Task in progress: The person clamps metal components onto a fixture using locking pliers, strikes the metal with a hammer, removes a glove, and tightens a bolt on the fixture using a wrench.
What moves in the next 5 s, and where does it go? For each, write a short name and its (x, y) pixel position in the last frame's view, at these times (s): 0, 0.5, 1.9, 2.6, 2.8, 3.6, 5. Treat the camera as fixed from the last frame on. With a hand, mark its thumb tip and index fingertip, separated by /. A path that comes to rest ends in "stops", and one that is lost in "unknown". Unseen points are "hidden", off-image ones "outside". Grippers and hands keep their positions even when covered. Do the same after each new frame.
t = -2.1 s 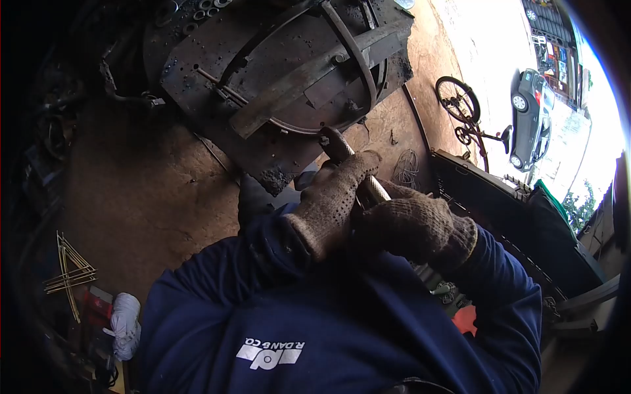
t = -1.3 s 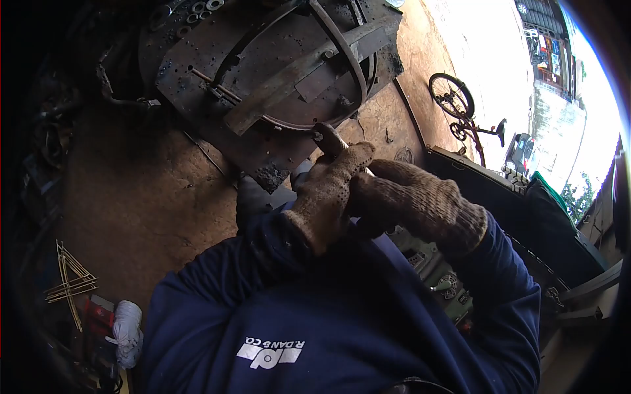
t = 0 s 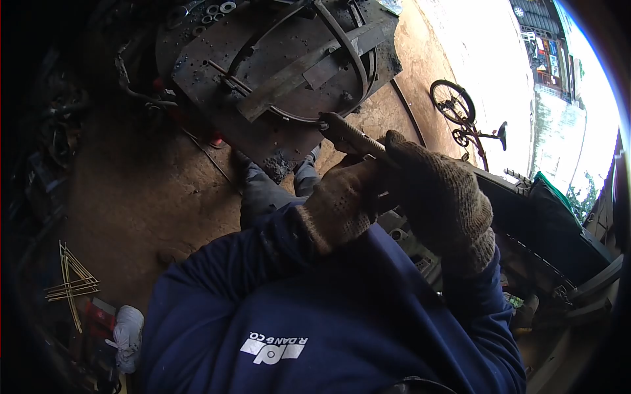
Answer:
left hand: (392, 186)/(406, 166) (391, 191)/(402, 183) (354, 126)/(370, 145) (348, 126)/(367, 140) (353, 121)/(370, 141) (357, 130)/(362, 144) (300, 127)/(306, 113)
right hand: (400, 186)/(392, 147) (396, 185)/(391, 140) (391, 194)/(372, 174) (386, 181)/(371, 172) (380, 186)/(360, 175) (376, 181)/(354, 176) (369, 205)/(350, 195)

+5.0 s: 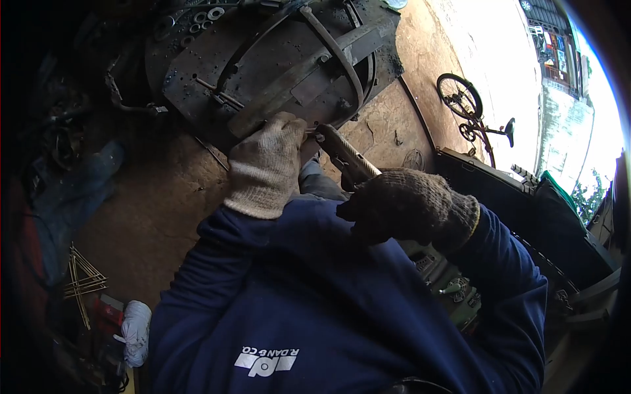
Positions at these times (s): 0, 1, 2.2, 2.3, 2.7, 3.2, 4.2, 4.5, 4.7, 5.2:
left hand: (294, 139)/(300, 125) (303, 137)/(301, 131) (302, 167)/(301, 149) (308, 173)/(305, 157) (406, 151)/(411, 132) (358, 122)/(343, 90) (359, 98)/(343, 97) (357, 99)/(340, 101) (352, 107)/(335, 108) (356, 105)/(338, 104)
right hand: (362, 224)/(344, 211) (361, 229)/(348, 205) (390, 180)/(387, 178) (390, 182)/(387, 184) (423, 158)/(419, 162) (415, 111)/(407, 112) (389, 38)/(390, 42) (379, 11)/(383, 16) (376, 15)/(377, 18) outside

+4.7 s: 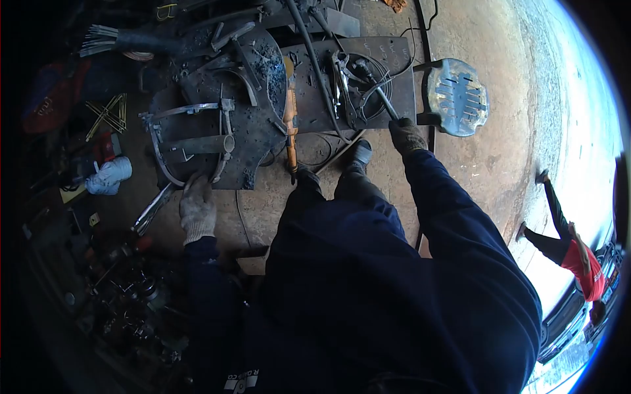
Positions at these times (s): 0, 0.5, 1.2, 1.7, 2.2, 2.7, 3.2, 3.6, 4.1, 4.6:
silver locking pliers with smooth handle: (339, 77) (339, 77) (339, 77) (339, 77) (339, 77) (339, 77) (342, 67) (343, 69) (340, 80) (266, 180)
left hand: (206, 186)/(202, 178) (206, 186)/(202, 177) (206, 188)/(203, 178) (208, 187)/(205, 175) (207, 186)/(205, 177) (207, 189)/(204, 178) (207, 186)/(205, 177) (207, 186)/(204, 176) (208, 186)/(204, 176) (256, 209)/(251, 183)
right hand: (390, 124)/(393, 127) (374, 87)/(367, 66) (342, 98)/(346, 97) (332, 114)/(339, 111) (322, 110)/(328, 113) (319, 86)/(331, 86) (327, 86)/(337, 86) (328, 83)/(335, 85) (334, 100)/(336, 105) (288, 240)/(292, 224)

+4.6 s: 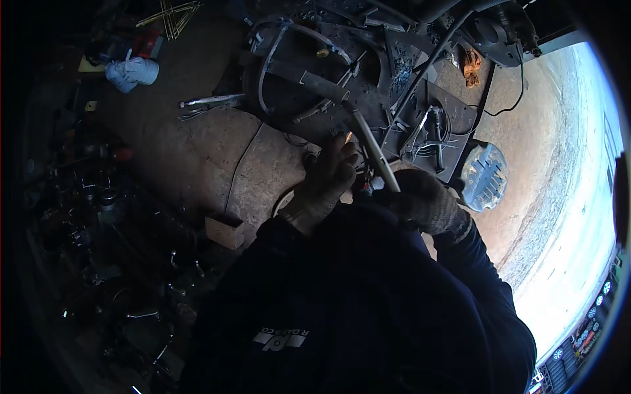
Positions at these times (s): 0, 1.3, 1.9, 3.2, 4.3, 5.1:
silver locking pliers with smooth handle: (371, 148) (293, 134) (281, 134) (290, 141) (287, 184) (249, 192)
metal-handled hammer: (438, 136) hidden hidden (440, 137) (448, 137) (481, 162)
left hand: (350, 165)/(348, 142) (296, 134)/(312, 150) (291, 122)/(308, 144) (280, 144)/(301, 145) (288, 168)/(288, 171) (260, 162)/(256, 168)
right hand: (391, 203)/(382, 195) (291, 188)/(293, 163) (296, 188)/(279, 156) (438, 151)/(448, 154) (448, 164)/(454, 159) (450, 178)/(459, 167)

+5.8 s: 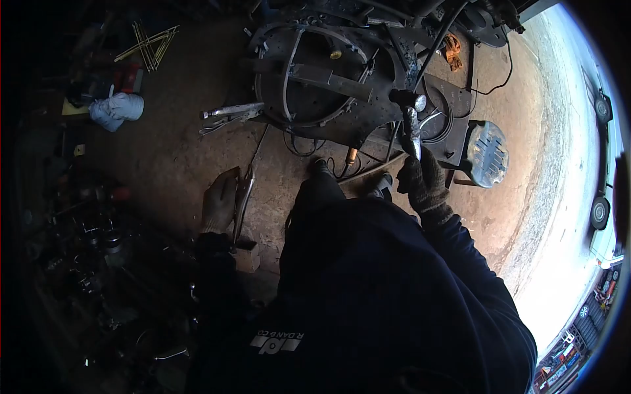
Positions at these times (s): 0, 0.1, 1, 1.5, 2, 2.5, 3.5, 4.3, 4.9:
silver locking pliers with smooth handle: (243, 202) (209, 197) (231, 83) (235, 79) (243, 76) (240, 79) (214, 79) (200, 134) (224, 191)
metal-handled hammer: (411, 126) (405, 124) (386, 124) (386, 119) (377, 120) (472, 122) (372, 119) (419, 100) (384, 54)
left hand: (230, 178)/(236, 171) (200, 177)/(205, 166) (237, 63)/(252, 54) (243, 70)/(253, 61) (244, 71)/(254, 65) (241, 73)/(253, 64) (222, 71)/(234, 66) (196, 113)/(220, 120) (216, 176)/(238, 171)
right hand: (409, 158)/(406, 145) (402, 156)/(401, 147) (356, 150)/(365, 147) (358, 143)/(365, 146) (351, 147)/(366, 139) (372, 124)/(396, 101) (332, 145)/(343, 136) (396, 135)/(402, 139) (382, 82)/(396, 58)

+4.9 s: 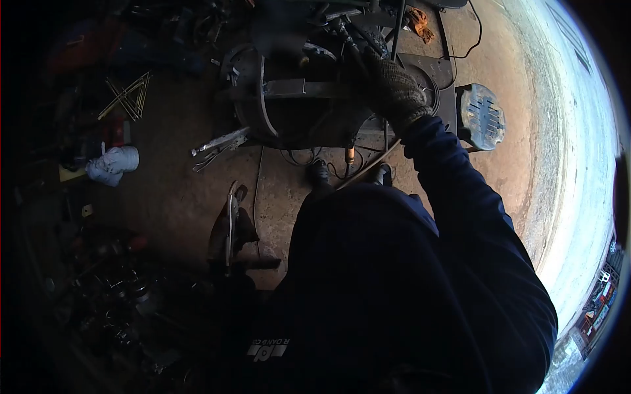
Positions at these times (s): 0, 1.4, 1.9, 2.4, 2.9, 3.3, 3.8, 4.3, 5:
silver locking pliers with smooth handle: (233, 221) (340, 150) (327, 139) (322, 136) (315, 137) (314, 130) (319, 132) (333, 133) (326, 135)
metal-handled hammer: (351, 47) (362, 70) stops
left hand: (222, 209)/(242, 199) (317, 131)/(338, 140) (302, 124)/(338, 140) (312, 125)/(338, 139) (309, 125)/(325, 130) (315, 131)/(330, 127) (340, 158)/(348, 142) (337, 144)/(338, 132) (316, 125)/(338, 131)
right hand: (355, 76)/(363, 48) (375, 206)/(356, 198) (356, 196)/(336, 178) (342, 186)/(325, 163) (322, 153)/(335, 140) (328, 139)/(327, 118) (321, 132)/(329, 115) (367, 155)/(367, 147) (335, 172)/(339, 159)

